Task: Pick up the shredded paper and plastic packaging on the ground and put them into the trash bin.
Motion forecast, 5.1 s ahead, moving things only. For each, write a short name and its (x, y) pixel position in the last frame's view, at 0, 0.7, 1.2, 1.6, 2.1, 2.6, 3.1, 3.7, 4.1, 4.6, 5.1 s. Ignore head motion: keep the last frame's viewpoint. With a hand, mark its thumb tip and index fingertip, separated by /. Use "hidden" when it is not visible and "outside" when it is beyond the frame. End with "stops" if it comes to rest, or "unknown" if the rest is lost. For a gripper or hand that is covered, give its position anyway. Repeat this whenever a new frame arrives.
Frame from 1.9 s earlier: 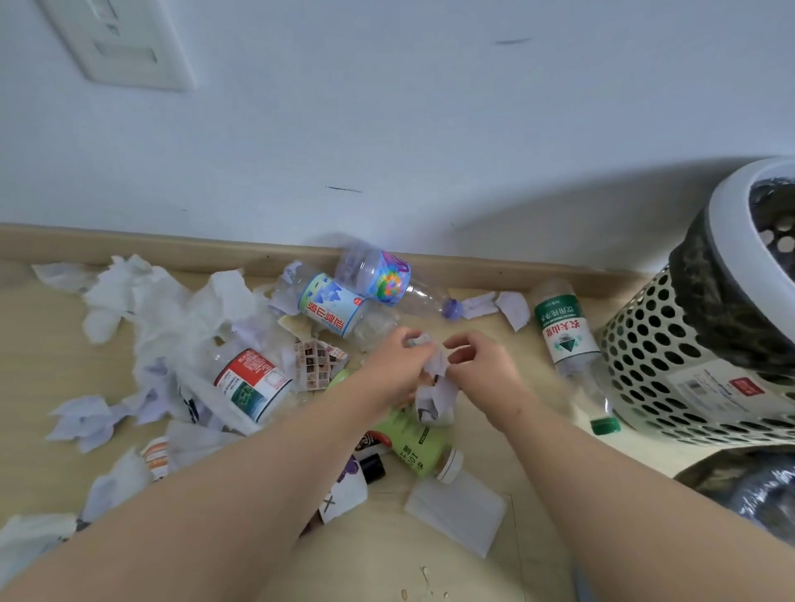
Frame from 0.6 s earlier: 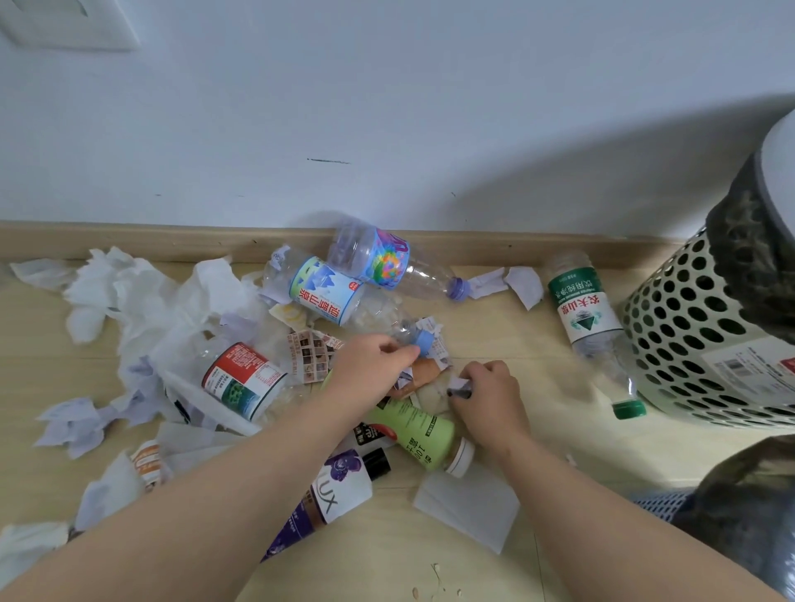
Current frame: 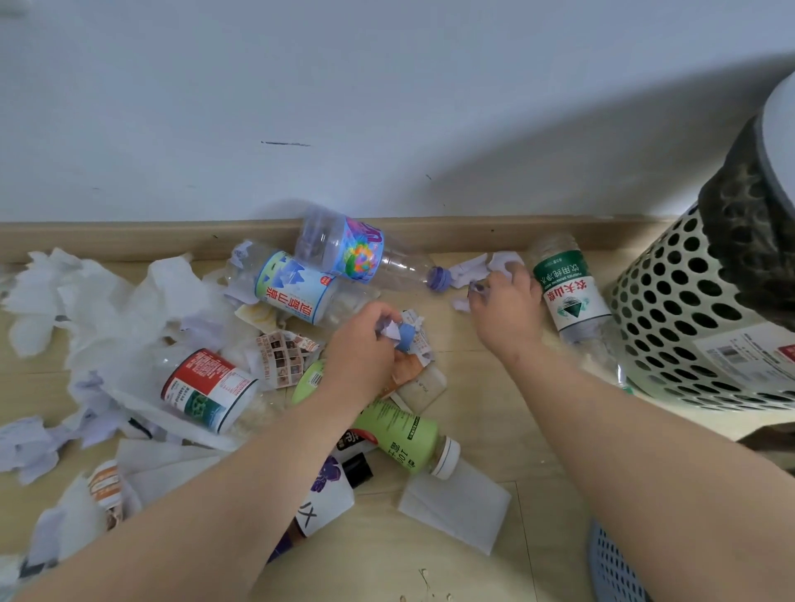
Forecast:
bunch of crumpled paper scraps: (390, 330) (385, 332) (409, 333) (388, 339) (395, 339) (372, 319) (368, 326) (724, 323) outside outside outside
torn white paper scrap: (504, 262) (507, 325) (507, 325) (494, 315) (481, 335) (453, 302) (451, 317) outside outside outside hidden
small white paper strip: (467, 269) (467, 269) (467, 269) (467, 269) (467, 269) (449, 280) (450, 317) outside outside hidden hidden
left hand: (380, 337)/(405, 322) (391, 327)/(399, 314) (406, 319)/(411, 314) (379, 341)/(403, 331) (400, 336)/(395, 332) (372, 315)/(374, 295) (369, 325)/(378, 308) (698, 316)/(749, 301) outside outside outside
right hand: (476, 288)/(489, 280) (460, 349)/(464, 358) (430, 320)/(431, 327) (471, 327)/(479, 298) (486, 344)/(496, 323) (448, 287)/(455, 278) (459, 317)/(459, 309) outside outside outside outside

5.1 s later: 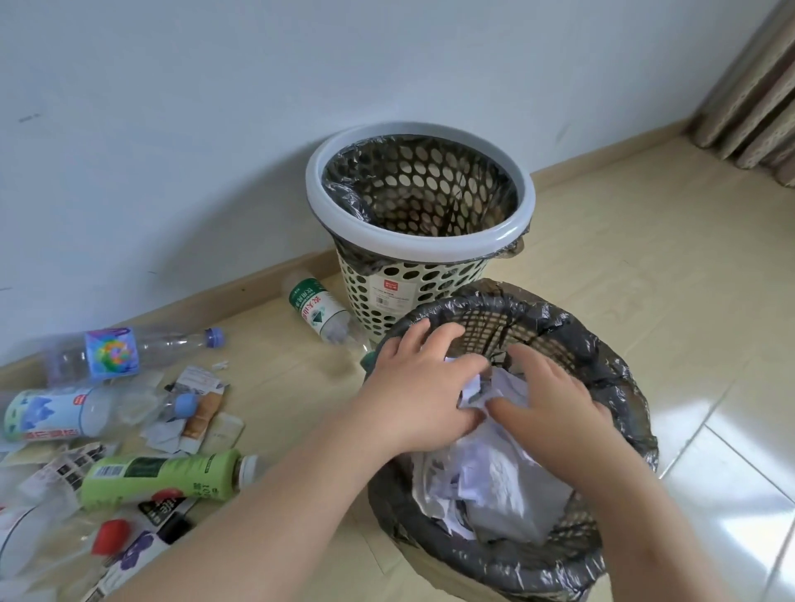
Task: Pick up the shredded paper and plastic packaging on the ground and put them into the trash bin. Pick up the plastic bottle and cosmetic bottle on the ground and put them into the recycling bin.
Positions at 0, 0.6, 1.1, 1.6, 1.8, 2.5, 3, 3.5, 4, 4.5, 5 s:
lime green bottle with white cap: (165, 478) (165, 478) (190, 477) (161, 448) (166, 450) (220, 406) (282, 259) (435, 178) (428, 203) (423, 221) (423, 221)
clear water bottle with light blue cap: (75, 412) (75, 412) (75, 412) (68, 412) (76, 409) (68, 400) (124, 251) (265, 109) (386, 171) hidden hidden
left hand: (481, 400)/(489, 357) (155, 357)/(182, 344) (195, 491)/(209, 447) (163, 386)/(180, 364) (133, 424)/(158, 369) (123, 391)/(150, 351) (142, 196)/(98, 137) (252, 81)/(177, 50) (353, 198)/(335, 146) (292, 228)/(296, 204) (188, 371)/(204, 359)
right hand: (486, 388)/(503, 329) (238, 356)/(240, 335) (218, 481)/(225, 441) (242, 383)/(233, 394) (211, 389)/(222, 383) (234, 364)/(248, 353) (299, 214)/(320, 204) (470, 160)/(505, 154) (442, 207)/(449, 173) (376, 256)/(370, 229) (272, 377)/(268, 360)

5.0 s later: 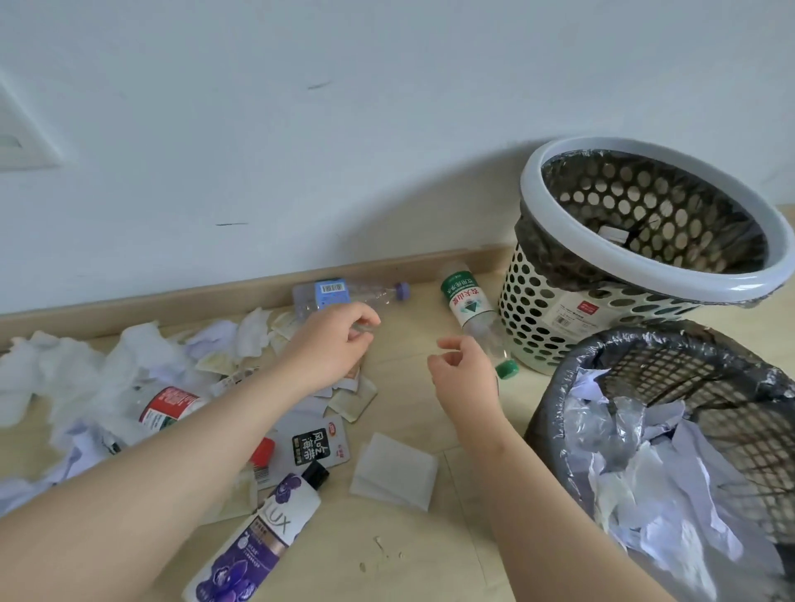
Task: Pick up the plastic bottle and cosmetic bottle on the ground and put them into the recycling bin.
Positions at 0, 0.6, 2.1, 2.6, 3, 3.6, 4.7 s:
purple and white LUX bottle: (255, 546) (244, 561) (408, 390) (406, 393) (422, 349) (759, 148) (771, 233)
clear water bottle with red cap: (171, 412) (171, 412) (177, 413) (177, 417) (255, 351) (622, 71) hidden
left hand: (370, 330)/(382, 323) (323, 475)/(309, 450) (293, 442)/(317, 402) (254, 430)/(273, 422) (336, 346)/(340, 319) (584, 44)/outside (586, 216)/(599, 202)
right hand: (435, 357)/(433, 340) (412, 423)/(413, 410) (405, 387)/(417, 374) (405, 385)/(414, 376) (424, 335)/(433, 325) (691, 150)/(721, 150) (740, 224)/(776, 209)

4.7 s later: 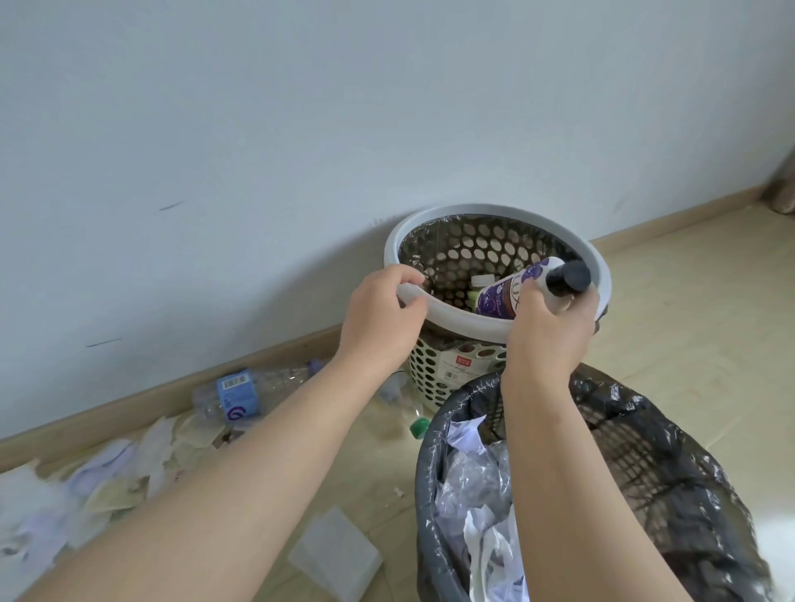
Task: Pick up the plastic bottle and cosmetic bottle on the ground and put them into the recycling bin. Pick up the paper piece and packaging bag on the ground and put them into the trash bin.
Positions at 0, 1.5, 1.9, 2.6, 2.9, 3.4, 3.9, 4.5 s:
folded white paper sheet: (335, 555) (290, 559) (275, 585) (296, 562) (264, 452) (182, 528) outside outside
long white tissue sheet: outside outside outside (43, 546) (80, 555) (68, 585) outside outside
left hand: (418, 286)/(428, 272) outside (87, 583)/(90, 545) (110, 543)/(120, 538) (154, 495)/(160, 495) (155, 500)/(220, 492) outside outside
right hand: (535, 274)/(559, 258) (305, 585)/(292, 537) (301, 596)/(286, 577) (303, 557)/(306, 540) (273, 435)/(288, 430) (174, 549)/(189, 501) (233, 574)/(224, 547) outside

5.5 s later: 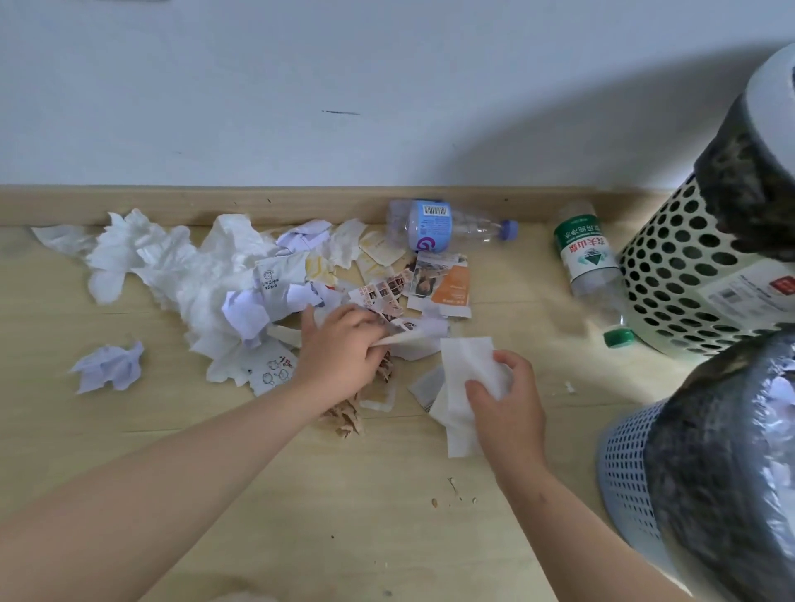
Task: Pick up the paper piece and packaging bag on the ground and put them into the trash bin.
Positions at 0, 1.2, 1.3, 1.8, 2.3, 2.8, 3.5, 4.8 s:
folded white paper sheet: (470, 387) outside outside outside outside stops
long white tissue sheet: (467, 403) outside outside outside outside outside hidden hidden
thin white tissue sheet: (404, 335) outside outside outside outside outside hidden hidden
left hand: (385, 337)/(392, 328) outside outside outside outside (517, 263)/(522, 266) (289, 313)/(302, 290) (337, 346)/(342, 305)
right hand: (476, 380)/(490, 347) outside outside outside outside (544, 289)/(536, 285) (394, 346)/(393, 332) (412, 373)/(418, 345)

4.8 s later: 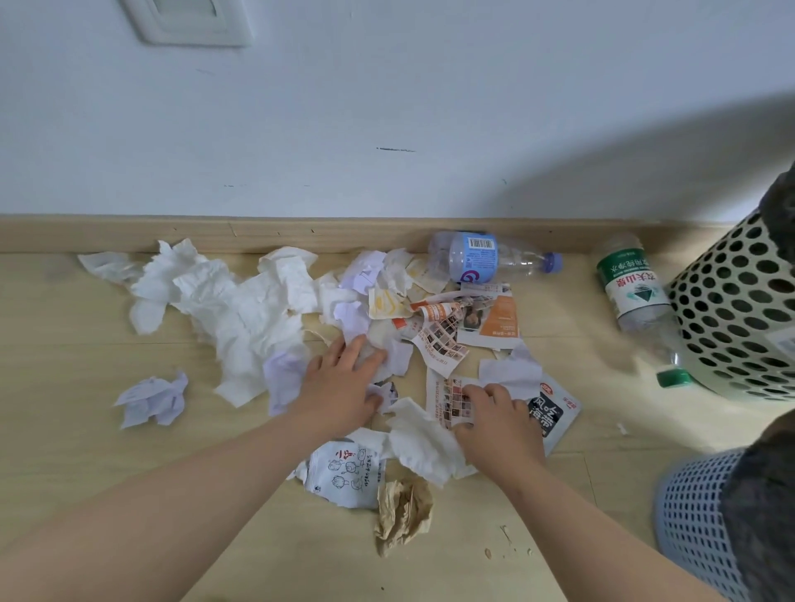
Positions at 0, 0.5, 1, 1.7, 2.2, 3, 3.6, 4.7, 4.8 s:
small white packet with printed text: hidden (324, 365) (325, 364) (436, 401) (439, 411) (451, 366) (550, 331) outside outside
white packet with cartoon drawings: (344, 473) (344, 473) (344, 473) (344, 473) (369, 465) (423, 341) (523, 349) outside outside
left hand: (382, 383)/(386, 339) (353, 401)/(358, 369) (316, 341)/(338, 323) (390, 404)/(384, 387) (357, 518)/(384, 468) (436, 367)/(423, 295) (547, 398)/(526, 290) outside outside
right hand: (462, 414)/(465, 382) (463, 427)/(465, 386) (474, 420)/(472, 394) (440, 397)/(439, 406) (447, 410)/(466, 423) (438, 361)/(441, 356) (519, 346)/(521, 339) outside outside

